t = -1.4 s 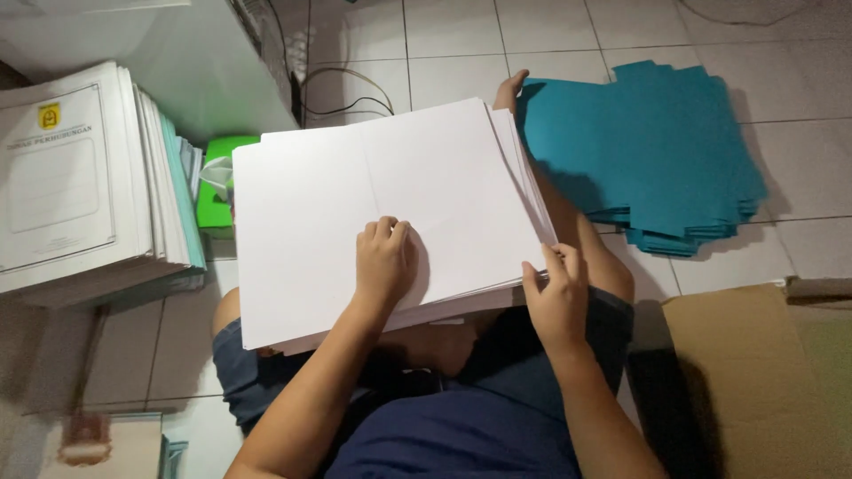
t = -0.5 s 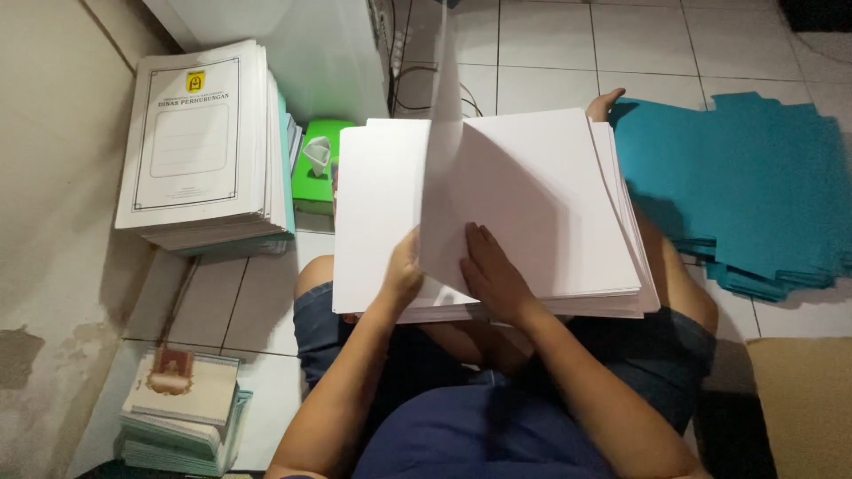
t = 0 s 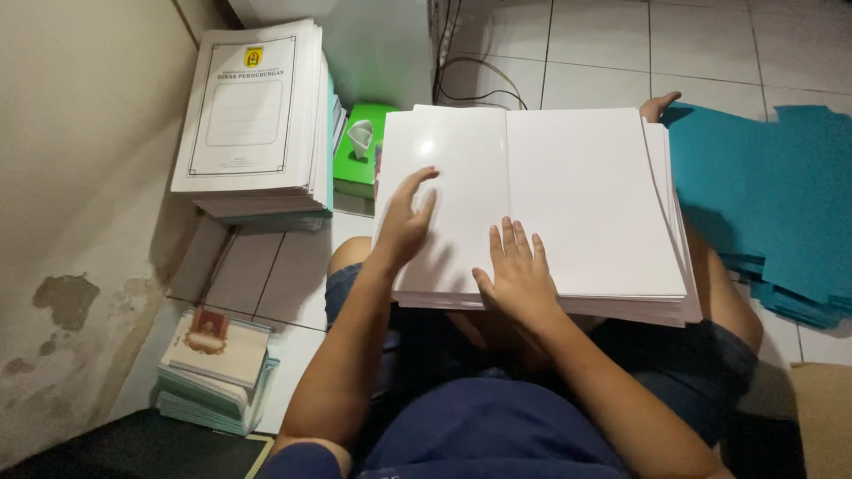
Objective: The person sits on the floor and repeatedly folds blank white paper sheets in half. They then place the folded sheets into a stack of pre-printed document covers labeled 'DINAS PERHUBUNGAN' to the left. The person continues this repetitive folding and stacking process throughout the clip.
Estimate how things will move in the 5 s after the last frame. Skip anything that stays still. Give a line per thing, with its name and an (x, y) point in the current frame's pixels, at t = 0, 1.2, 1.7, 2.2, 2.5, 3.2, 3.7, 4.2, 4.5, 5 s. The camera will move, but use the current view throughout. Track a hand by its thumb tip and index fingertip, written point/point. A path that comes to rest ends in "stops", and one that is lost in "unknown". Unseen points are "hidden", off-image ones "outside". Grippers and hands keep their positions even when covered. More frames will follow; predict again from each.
left hand: (433, 193)/(438, 172) (473, 180)/(475, 166) (472, 182)/(476, 169) (467, 175)/(473, 172) (453, 171)/(465, 160) (470, 185)/(473, 175) (521, 171)/(519, 144) (524, 129)/(518, 103) (491, 281)/(492, 244) (509, 313)/(487, 256)
right hand: (473, 269)/(494, 231) (481, 171)/(497, 146) (479, 282)/(503, 246) (476, 176)/(496, 148) (468, 128)/(485, 107) (476, 245)/(502, 211) (483, 287)/(506, 247) (476, 310)/(507, 246) (488, 288)/(508, 236) (530, 272)/(525, 239)

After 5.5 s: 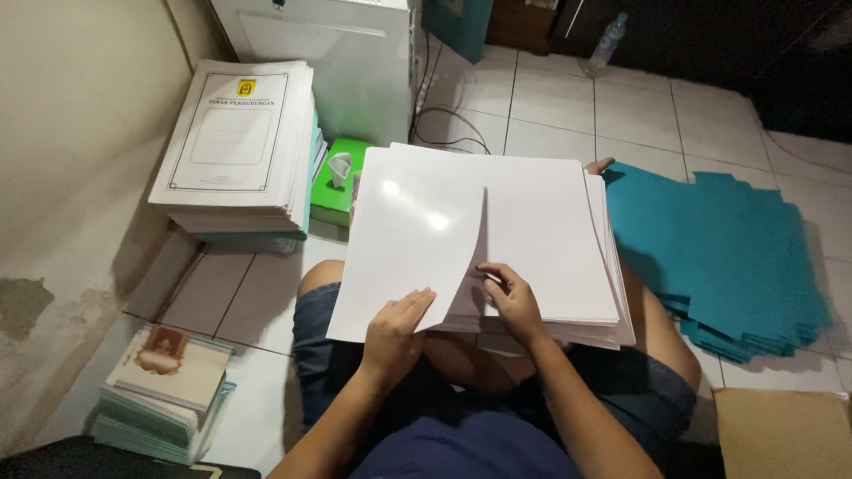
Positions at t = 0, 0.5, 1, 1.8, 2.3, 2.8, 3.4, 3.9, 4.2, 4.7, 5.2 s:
white printed folder sheet: (410, 246) (408, 218) (376, 230) (235, 142) (230, 130) stops
white printed folder sheet: (539, 239) (539, 239) (539, 239) (539, 239) (539, 239) (539, 239) (468, 235) (468, 230) (474, 224) (475, 227) (410, 225)
left hand: (427, 321)/(435, 295) (371, 304)/(358, 278) (322, 290)/(326, 301) (187, 222)/(150, 206) (202, 197)/(167, 182) (347, 254)/(350, 249) (505, 288)/(516, 264) (490, 276)/(495, 263) (481, 274)/(484, 269) (464, 253)/(472, 252) (290, 213)/(313, 202)
right hand: (486, 282)/(476, 266) (436, 311)/(457, 268) (431, 289)/(451, 245) (294, 191)/(303, 166) (282, 179)/(294, 156) (412, 264)/(406, 255) (580, 291)/(603, 272) (602, 275)/(616, 252) (610, 250)/(602, 236) (488, 273)/(490, 267) (442, 285)/(461, 259)

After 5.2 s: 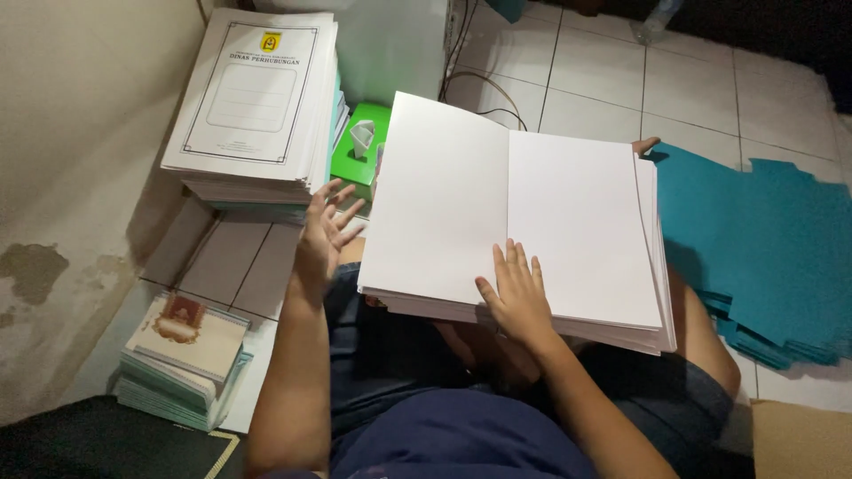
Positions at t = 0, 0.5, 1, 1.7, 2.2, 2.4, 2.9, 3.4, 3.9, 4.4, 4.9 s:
left hand: (315, 193)/(340, 179) (501, 193)/(503, 165) (493, 192)/(500, 170) (478, 186)/(480, 168) (468, 184)/(476, 164) (476, 186)/(477, 168) (480, 190)/(478, 172) (480, 187)/(480, 172) (509, 179)/(502, 151) (516, 237)/(520, 208) (493, 258)/(493, 227)
right hand: (475, 278)/(495, 248) (470, 285)/(497, 253) (473, 267)/(497, 233) (486, 183)/(502, 159) (484, 146)/(501, 127) (483, 183)/(501, 159) (483, 303)/(500, 268) (482, 305)/(498, 268) (482, 305)/(500, 268) (482, 304)/(502, 268) (496, 270)/(503, 239)

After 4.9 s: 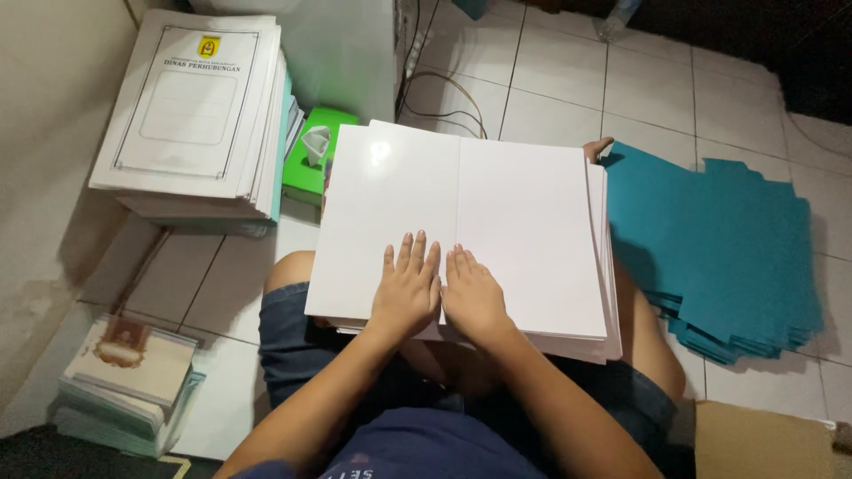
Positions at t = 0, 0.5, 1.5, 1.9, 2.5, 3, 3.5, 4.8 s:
white printed folder sheet: (389, 226) (382, 228) (386, 235) (381, 244) (375, 242) (387, 227) (336, 250) (173, 117)
left hand: (436, 278)/(437, 246) (432, 283)/(432, 253) (429, 355)/(453, 307) (418, 359)/(438, 329) (398, 355)/(432, 332) (369, 343)/(387, 321) (237, 291)/(213, 265) (108, 179)/(91, 173)
right hand: (444, 287)/(451, 255) (417, 200)/(441, 175) (470, 280)/(457, 252) (437, 278)/(447, 247) (440, 194)/(465, 172) (507, 201)/(492, 194) (392, 327)/(393, 275) (227, 205)/(231, 149)

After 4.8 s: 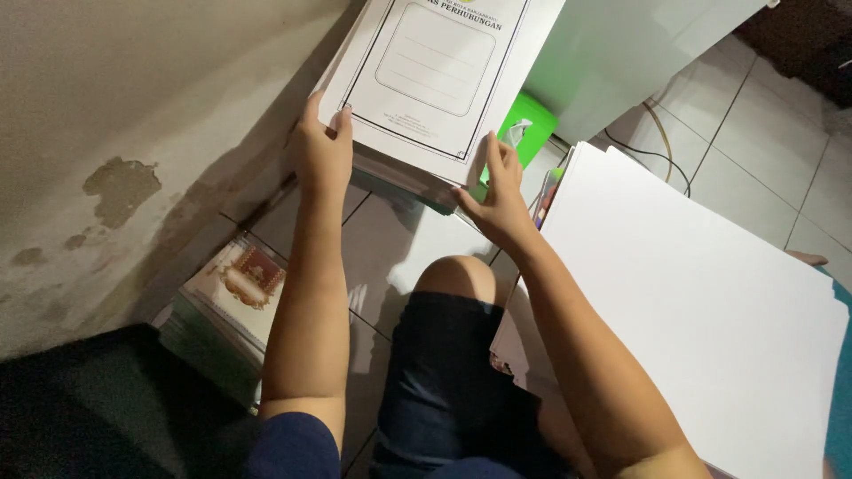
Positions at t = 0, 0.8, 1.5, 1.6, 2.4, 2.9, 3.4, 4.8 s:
white printed folder sheet: (433, 60) (445, 74) stops
white printed folder sheet: (672, 313) (672, 313) (574, 273) (571, 269) (615, 268) (565, 230) (551, 224) (548, 226)
left hand: (345, 111)/(325, 94) (342, 140)/(326, 120) (687, 398)/(713, 391) (676, 383)/(694, 376) (667, 425)/(681, 402) (675, 429)/(647, 410) (580, 400)/(583, 388) (648, 419)/(637, 383)
right hand: (454, 191)/(491, 129) (508, 267)/(537, 203) outside outside (817, 419)/(777, 371) (652, 407)/(667, 373) (649, 406)/(657, 381) (642, 398)/(659, 365)

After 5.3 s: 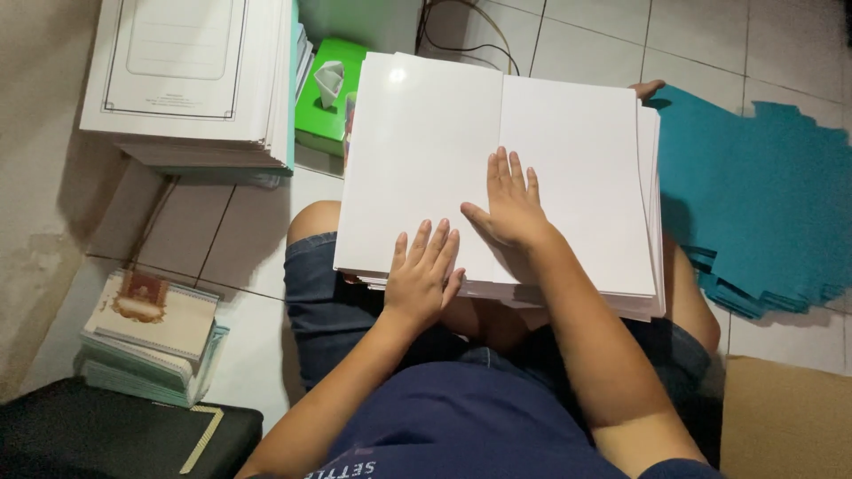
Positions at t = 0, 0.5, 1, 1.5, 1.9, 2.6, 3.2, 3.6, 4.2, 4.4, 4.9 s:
white printed folder sheet: (421, 166) (420, 170) (414, 168) (420, 178) (438, 196) (433, 184) (484, 138) (415, 197) (152, 33) (141, 16) (155, 11)
left hand: (464, 271)/(457, 233) (464, 269)/(458, 232) (462, 271)/(456, 233) (464, 275)/(458, 237) (452, 321)/(458, 264) (454, 307)/(463, 256) (408, 269)/(403, 238) (350, 252)/(340, 233) (130, 142)/(124, 140) (120, 114)/(116, 115) (355, 226)/(362, 220)
right hand: (459, 203)/(493, 161) (459, 232)/(488, 191) (464, 106)/(491, 74) (466, 251)/(489, 211) (515, 239)/(547, 206) (480, 271)/(470, 248) (530, 252)/(527, 239) (496, 267)/(516, 216) (264, 102)/(280, 51) (248, 91)/(267, 55) (363, 176)/(361, 170)

